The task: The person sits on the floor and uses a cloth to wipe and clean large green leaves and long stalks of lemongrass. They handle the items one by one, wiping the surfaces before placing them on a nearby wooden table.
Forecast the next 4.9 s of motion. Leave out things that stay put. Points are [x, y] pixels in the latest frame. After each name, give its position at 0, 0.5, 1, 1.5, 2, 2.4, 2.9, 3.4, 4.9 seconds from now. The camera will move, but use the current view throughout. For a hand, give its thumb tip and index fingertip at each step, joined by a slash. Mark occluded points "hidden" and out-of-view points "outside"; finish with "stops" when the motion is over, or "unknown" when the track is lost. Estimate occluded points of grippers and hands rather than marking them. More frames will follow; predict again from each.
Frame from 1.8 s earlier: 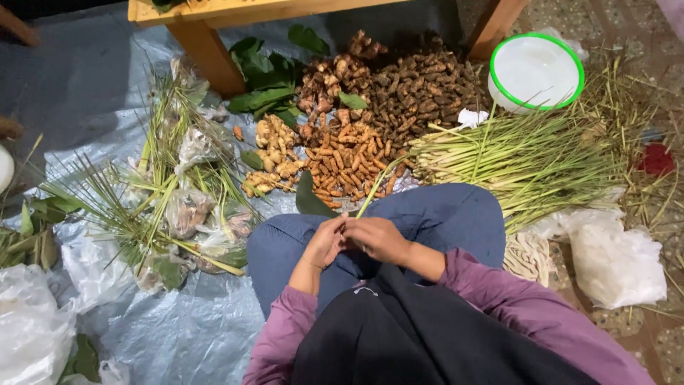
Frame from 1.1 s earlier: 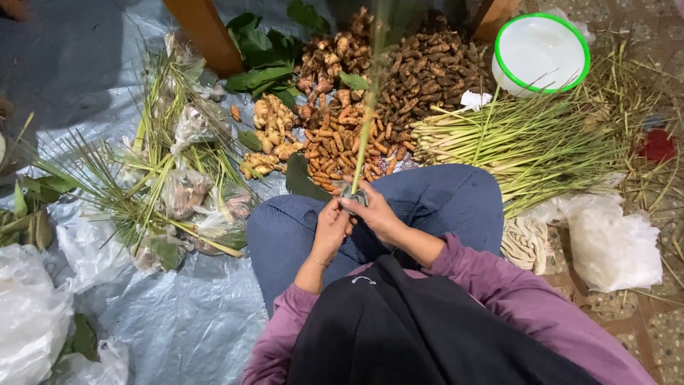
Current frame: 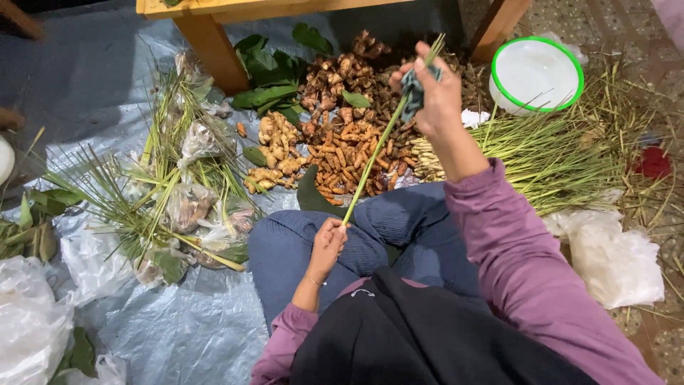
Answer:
lemongrass stalk: [386, 136] [348, 117] [350, 110] [371, 117] [362, 113] [346, 111] [370, 115] [341, 112] [341, 114]
small blue-grey cloth: [417, 89] [482, 43] [351, 185] [367, 161] [377, 144] [351, 188] [368, 159] [366, 172] [365, 189]
left hand: [344, 230]/[348, 228] [339, 221]/[342, 209] [342, 189]/[339, 187] [352, 206]/[350, 202] [346, 209]/[352, 200] [342, 194]/[343, 185] [357, 210]/[355, 200] [349, 202]/[354, 194] [354, 201]/[357, 198]
right hand: [422, 59]/[420, 41] [514, 13]/outside [354, 168]/[353, 147] [350, 146]/[360, 125] [393, 113]/[368, 105] [344, 175]/[350, 151] [354, 148]/[364, 130] [372, 146]/[355, 131] [348, 178]/[357, 177]

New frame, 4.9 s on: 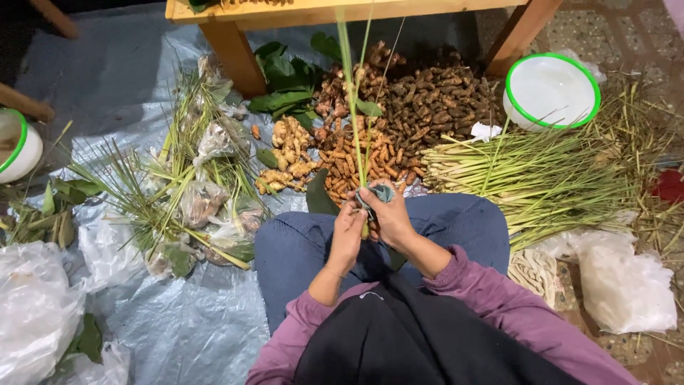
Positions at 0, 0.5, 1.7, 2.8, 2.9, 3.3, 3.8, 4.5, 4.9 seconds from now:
lemongrass stalk: [354, 123] [341, 119] [375, 118] [364, 135] [356, 132] [368, 117] [352, 111] [344, 112] [335, 113]
small blue-grey cloth: [374, 197] [379, 189] [388, 175] [471, 112] [466, 111] [394, 164] [374, 172] [373, 179] [371, 180]
left hand: [362, 208]/[365, 206] [359, 202]/[361, 199] [368, 214]/[369, 211] [351, 233]/[354, 232] [348, 230]/[351, 229] [377, 192]/[371, 183] [374, 172]/[368, 174] [375, 181]/[365, 177] [367, 175]/[358, 172]
right hand: [358, 185]/[367, 185] [387, 163]/[375, 176] [381, 161]/[382, 168] [485, 93]/[482, 88] [486, 97]/[475, 94] [429, 138]/[388, 134] [379, 180]/[379, 164] [378, 177]/[381, 176] [375, 186]/[378, 162]

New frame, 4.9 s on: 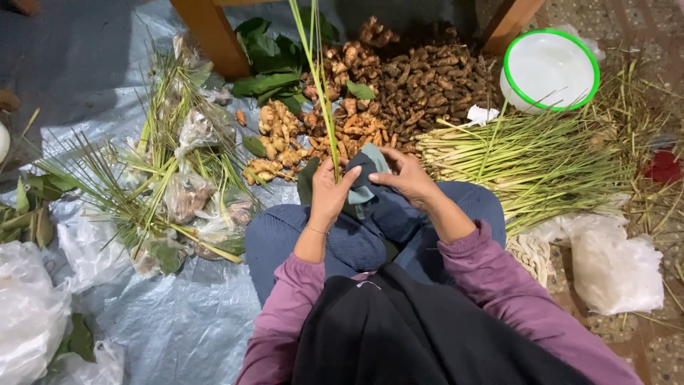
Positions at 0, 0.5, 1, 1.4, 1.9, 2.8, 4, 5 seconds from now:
lemongrass stalk: [325, 102] [334, 100] [348, 101] [343, 100] [369, 106] [384, 128] [337, 127] [350, 104]
small blue-grey cloth: [364, 173] [365, 173] [369, 180] [378, 170] [358, 169] [393, 111] [452, 60] [362, 171]
left hand: [360, 169]/[350, 165] [357, 169]/[350, 170] [354, 171]/[352, 170] [351, 173]/[354, 167] [357, 189]/[365, 193] [354, 220]/[364, 226] [344, 221]/[348, 204] [354, 188]/[357, 188]
right hand: [369, 180]/[372, 154] [372, 168]/[377, 169] [380, 164]/[382, 153] [369, 167]/[373, 159] [346, 179]/[355, 171] [384, 95]/[389, 100] [466, 43]/[461, 47] [350, 178]/[360, 173]

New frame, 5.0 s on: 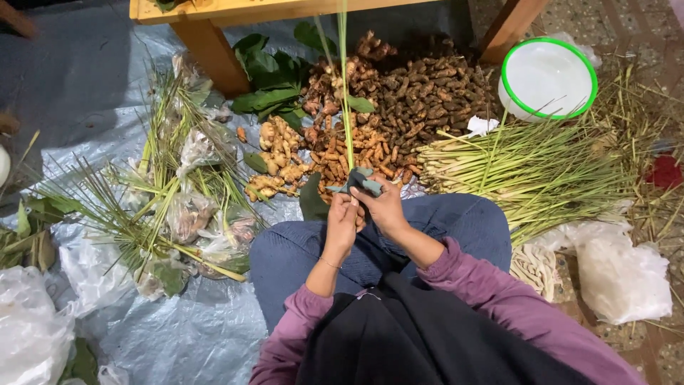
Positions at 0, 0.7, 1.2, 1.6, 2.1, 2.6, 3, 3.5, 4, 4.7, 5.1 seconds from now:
lemongrass stalk: [346, 118] [359, 126] [363, 121] [366, 122] [351, 124] [352, 125] [380, 129] [381, 129] [384, 130] [381, 149] [347, 138]
small blue-grey cloth: [360, 184] [364, 199] [369, 194] [369, 192] [370, 192] [365, 199] [371, 194] [373, 189] [395, 160] [442, 113] [431, 144]
left hand: [353, 200]/[356, 200] [355, 204]/[359, 203] [360, 208]/[366, 207] [359, 208]/[367, 208] [354, 202]/[361, 203] [351, 204]/[359, 204] [365, 207]/[369, 209] [365, 214]/[370, 218] [363, 224]/[368, 226] [351, 243]/[356, 244] [341, 227]/[348, 221]
right hand: [349, 191]/[358, 186] [354, 193]/[356, 193] [362, 192]/[363, 192] [366, 191]/[366, 193] [361, 191]/[366, 186] [361, 193]/[358, 197] [369, 189]/[374, 190] [371, 167]/[384, 179] [406, 137]/[397, 148] [461, 89]/[453, 99] [457, 116]/[441, 123]

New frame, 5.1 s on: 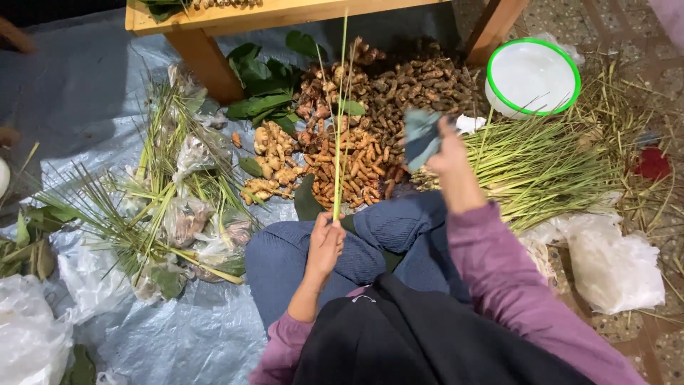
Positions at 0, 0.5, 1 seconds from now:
lemongrass stalk: [339, 134] [375, 129] [402, 143]
small blue-grey cloth: [422, 138] [366, 202] [392, 170]
left hand: [336, 222]/[343, 216] [356, 215]/[363, 216] [369, 226]/[378, 231]
right hand: [446, 109]/[431, 117] [358, 188]/[355, 191] [401, 144]/[388, 159]

